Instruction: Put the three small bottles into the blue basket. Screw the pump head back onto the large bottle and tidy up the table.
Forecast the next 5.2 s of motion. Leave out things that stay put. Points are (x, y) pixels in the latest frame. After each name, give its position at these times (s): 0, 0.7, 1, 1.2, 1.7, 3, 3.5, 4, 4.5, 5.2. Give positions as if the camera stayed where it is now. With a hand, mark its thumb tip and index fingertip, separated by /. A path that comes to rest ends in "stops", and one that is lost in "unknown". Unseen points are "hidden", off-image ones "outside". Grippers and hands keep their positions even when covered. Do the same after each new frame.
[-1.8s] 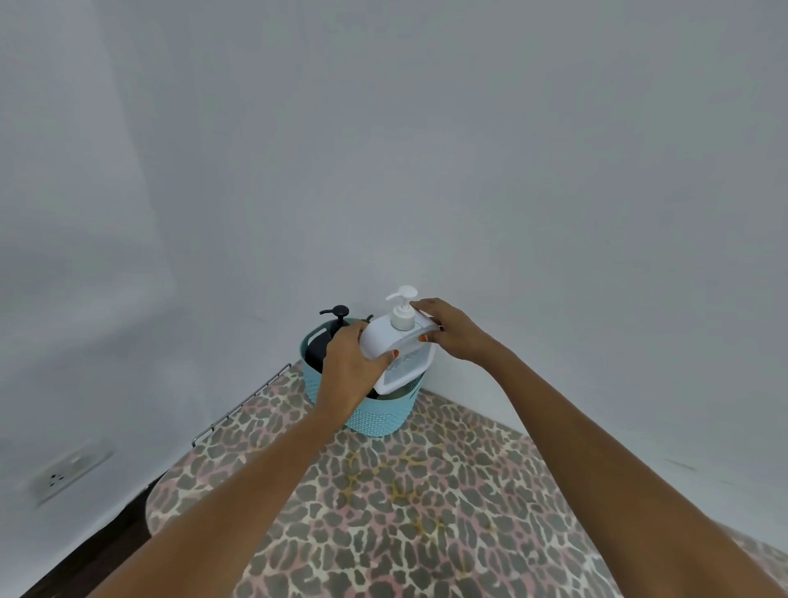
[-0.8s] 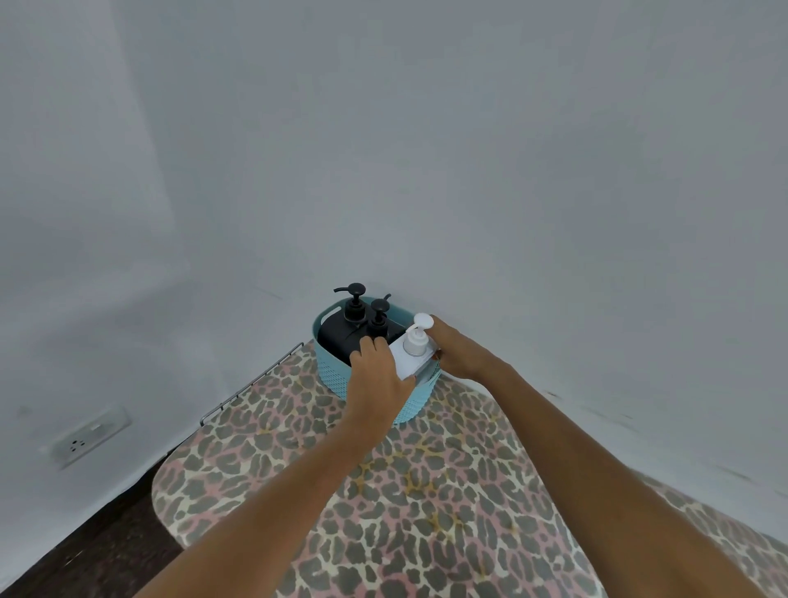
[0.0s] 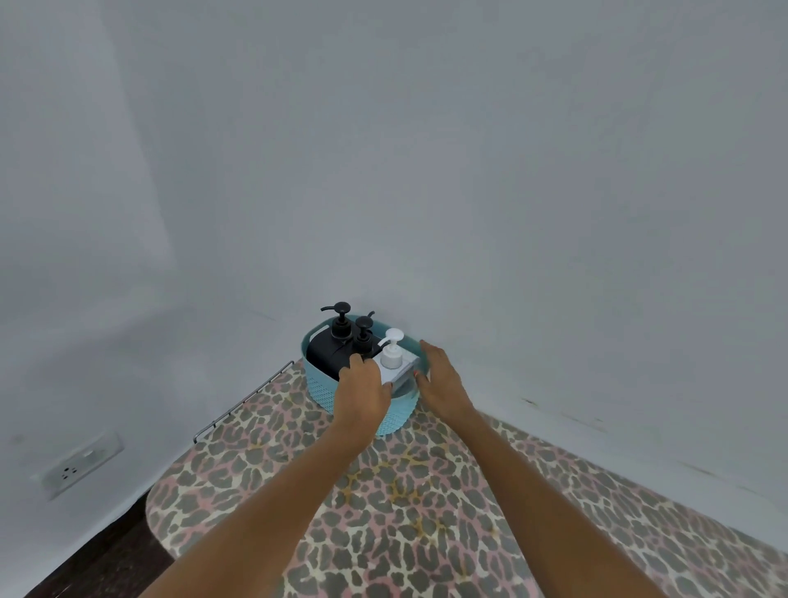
left hand: (388, 375)/(372, 365) (634, 450)/(616, 428) outside outside outside outside/(777, 535) outside/(681, 556) outside/(720, 546) outside/(715, 557) outside/(701, 543)
right hand: (420, 368)/(423, 342) (708, 480)/(698, 451) outside outside outside outside outside outside outside outside

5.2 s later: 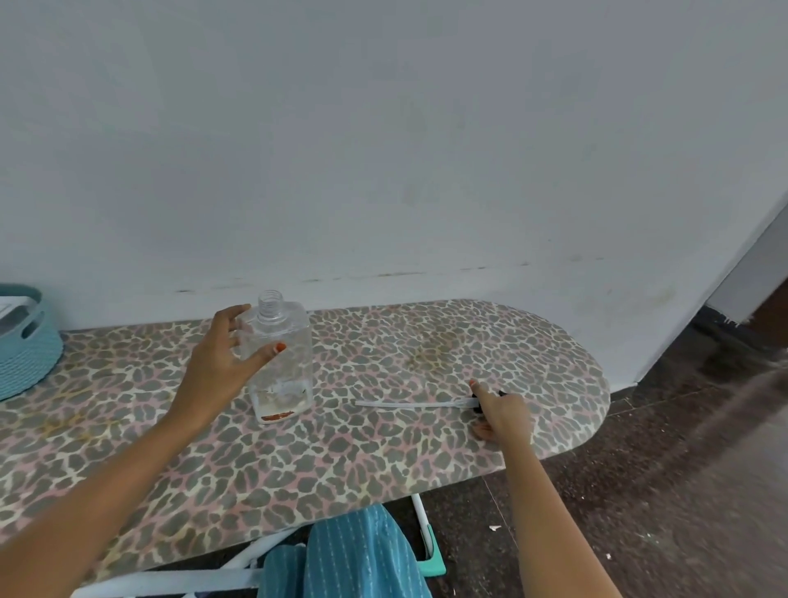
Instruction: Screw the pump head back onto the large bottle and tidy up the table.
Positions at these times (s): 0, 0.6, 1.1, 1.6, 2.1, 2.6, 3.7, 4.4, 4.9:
large clear bottle: (277, 360) (270, 361) (260, 361) stops
black pump head with long tube: (477, 403) (469, 337) (390, 121) (336, 122) (287, 216) (275, 284) (274, 291) stops
right hand: (474, 377)/(477, 414) (463, 331)/(463, 335) (364, 109)/(373, 104) (304, 113)/(322, 104) (262, 220)/(277, 203) (254, 291)/(264, 273) (248, 303)/(260, 268) (258, 310)/(268, 282) (250, 309)/(272, 283)

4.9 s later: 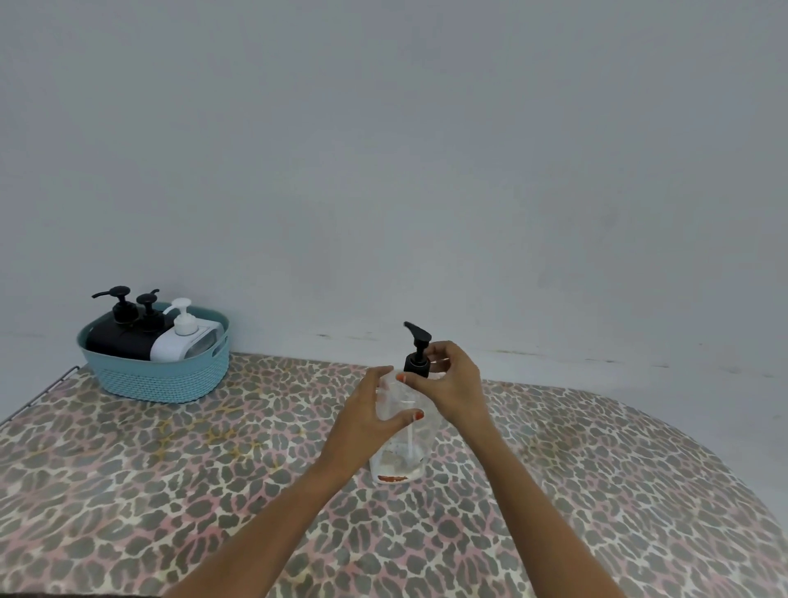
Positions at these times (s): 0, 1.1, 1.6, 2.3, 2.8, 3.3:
large clear bottle: (404, 428) (405, 428) (406, 428) (411, 418) (518, 381) (572, 366)
black pump head with long tube: (417, 364) (416, 364) (417, 363) (420, 358) (529, 327) (584, 322)
left hand: (421, 411)/(395, 367) (423, 411)/(396, 370) (424, 411)/(395, 368) (405, 435)/(394, 394) (513, 394)/(502, 368) (567, 375)/(549, 353)
right hand: (398, 373)/(419, 352) (406, 376)/(414, 351) (403, 373)/(415, 356) (420, 430)/(423, 417) (524, 394)/(531, 377) (581, 373)/(586, 354)

